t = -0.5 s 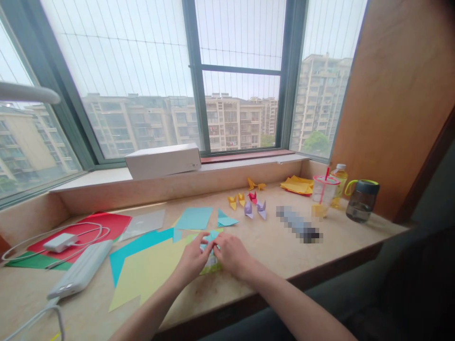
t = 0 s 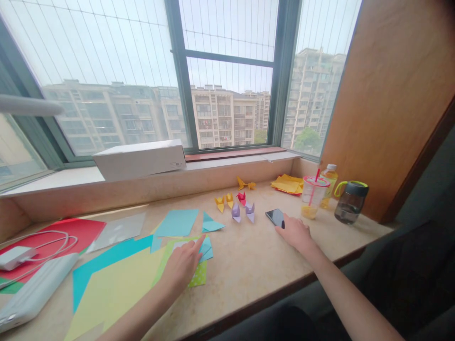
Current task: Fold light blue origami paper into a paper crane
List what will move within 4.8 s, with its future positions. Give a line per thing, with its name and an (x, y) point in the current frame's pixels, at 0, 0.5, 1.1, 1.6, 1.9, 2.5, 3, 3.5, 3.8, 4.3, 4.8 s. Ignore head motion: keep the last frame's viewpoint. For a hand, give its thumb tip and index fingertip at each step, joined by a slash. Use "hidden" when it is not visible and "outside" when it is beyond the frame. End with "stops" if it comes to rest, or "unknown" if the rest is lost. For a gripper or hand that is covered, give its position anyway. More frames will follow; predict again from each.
light blue origami paper being folded: (205, 249) (207, 253) (215, 243) (213, 226) (210, 231) (213, 238) (206, 236) (182, 243) (182, 248) (184, 247) (187, 248)
dark smartphone: (279, 219) (282, 221) (294, 233) stops
left hand: (198, 253)/(204, 242) (202, 253)/(203, 248) (214, 243)/(210, 244) (215, 227)/(207, 229) (216, 232)/(210, 228) (217, 235)/(220, 245) (204, 225)/(213, 235) (181, 233)/(187, 238) (181, 238)/(187, 243) (181, 236)/(188, 241) (185, 241)/(188, 243)
right hand: (281, 227)/(285, 221) (279, 226)/(287, 211) (226, 240)/(225, 219) (216, 226)/(215, 211) (216, 226)/(212, 217) (214, 231)/(212, 230) (207, 226)/(206, 226) (183, 233)/(180, 231) (185, 238)/(179, 238) (188, 237)/(181, 239) (186, 237)/(189, 239)

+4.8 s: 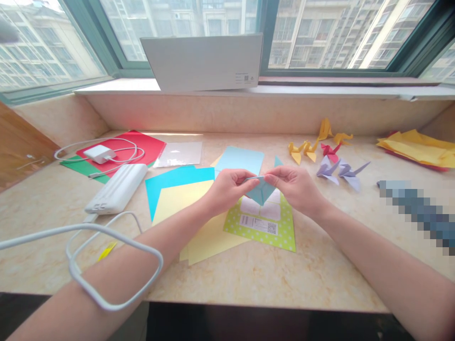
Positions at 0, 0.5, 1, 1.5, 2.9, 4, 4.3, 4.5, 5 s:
light blue origami paper being folded: (261, 190) (259, 188) (258, 191) (257, 188) (256, 182) (262, 169) stops
left hand: (262, 182)/(261, 185) (260, 182)/(254, 194) (261, 181)/(258, 189) (257, 176)/(257, 183) (254, 171)/(249, 171) (263, 181)/(258, 187) (264, 183)/(258, 191) (263, 179)/(258, 190) (262, 176)/(254, 187)
right hand: (263, 177)/(261, 181) (265, 176)/(260, 180) (262, 176)/(260, 183) (266, 176)/(264, 181) (261, 192)/(253, 186) (264, 182)/(262, 187) (265, 183)/(268, 191) stops

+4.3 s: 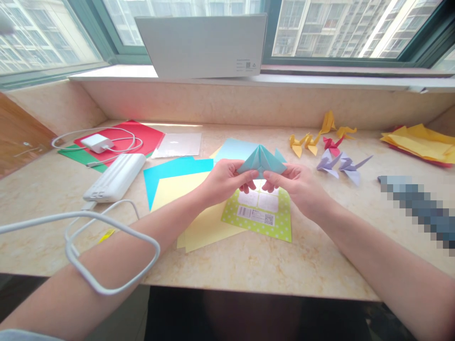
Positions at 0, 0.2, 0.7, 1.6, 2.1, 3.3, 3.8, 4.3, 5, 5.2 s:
light blue origami paper being folded: (261, 161) (261, 160) (262, 160) (264, 158) (264, 159) (263, 159) (257, 176) (268, 172) (266, 170) (263, 164)
left hand: (262, 174)/(256, 182) (261, 170)/(255, 181) (259, 167)/(252, 178) (260, 170)/(255, 167) (260, 172)/(256, 167) (260, 173)/(254, 168) (257, 167)/(257, 160) (261, 178)/(259, 177) (260, 179)/(256, 182) (260, 175)/(254, 179)
right hand: (263, 174)/(265, 183) (264, 172)/(264, 182) (264, 171)/(264, 182) (266, 170)/(265, 180) (267, 167)/(268, 181) (267, 168)/(268, 184) (260, 181)/(265, 193) (271, 165)/(269, 168) (270, 166)/(267, 166) (269, 167)/(263, 167)

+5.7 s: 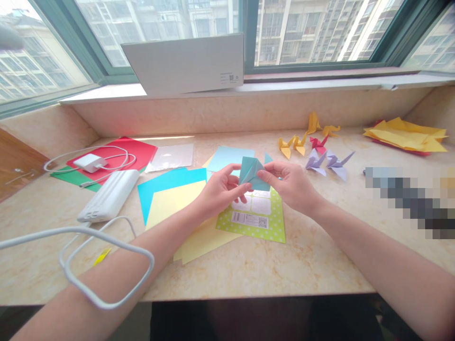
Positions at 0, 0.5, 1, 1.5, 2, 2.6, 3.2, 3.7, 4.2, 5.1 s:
left hand: (254, 186)/(251, 173) (249, 179)/(242, 159) (242, 173)/(237, 151) (241, 172)/(236, 148) (242, 173)/(244, 155) (242, 173)/(241, 151) (241, 170)/(242, 157) (242, 173)/(241, 156) (245, 172)/(247, 162) (245, 172)/(248, 163)
right hand: (258, 173)/(253, 175) (259, 172)/(254, 163) (265, 166)/(262, 151) (270, 173)/(260, 177) (254, 180)/(256, 184) (261, 176)/(252, 176) (259, 178)/(259, 182) (254, 184)/(251, 187) (257, 184)/(253, 187) (256, 183)/(254, 190)

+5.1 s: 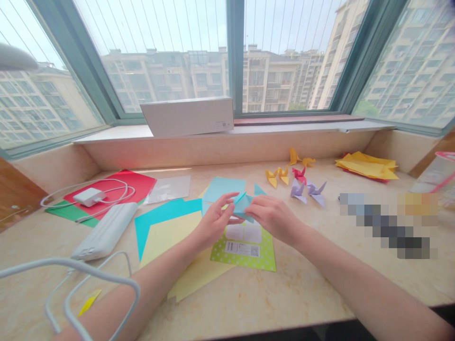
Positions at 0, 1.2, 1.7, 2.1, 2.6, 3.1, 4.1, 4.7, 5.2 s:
left hand: (239, 203)/(241, 195) (237, 210)/(243, 198) (239, 208)/(245, 205) (233, 213)/(242, 216) (233, 205)/(230, 201) (236, 203)/(236, 200) (243, 213)/(243, 209) (238, 207)/(236, 207) (237, 207)/(235, 207)
right hand: (248, 213)/(248, 219) (256, 198)/(253, 195) (257, 205)/(257, 198) (250, 208)/(249, 206) (251, 214)/(244, 210) (249, 207)/(243, 197) (254, 201)/(253, 203) (256, 206)/(260, 207) (263, 207)/(264, 210)

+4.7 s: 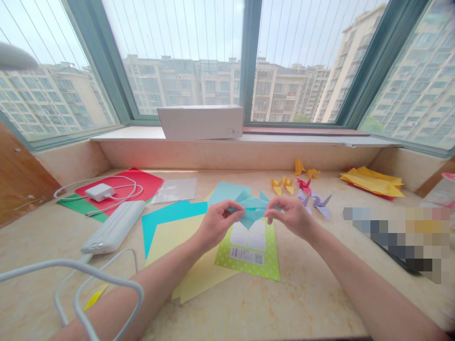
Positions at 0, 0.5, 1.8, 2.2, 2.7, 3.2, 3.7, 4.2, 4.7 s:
light blue origami paper being folded: (252, 210) (252, 211) (250, 213) (254, 224) (252, 218) (250, 219) (258, 224) stops
left hand: (245, 212)/(243, 212) (244, 212)/(241, 212) (248, 210)/(248, 210) (254, 221)/(252, 215) (251, 214)/(247, 213) (247, 211)/(244, 228) (246, 209)/(245, 204) (246, 208)/(242, 213) (247, 208)/(246, 211)
right hand: (263, 213)/(266, 215) (270, 214)/(270, 218) (260, 214)/(256, 213) (260, 220)/(255, 209) (260, 207)/(255, 195) (250, 223)/(249, 201) (259, 220)/(247, 208) (260, 218)/(248, 208) (260, 226)/(250, 203)

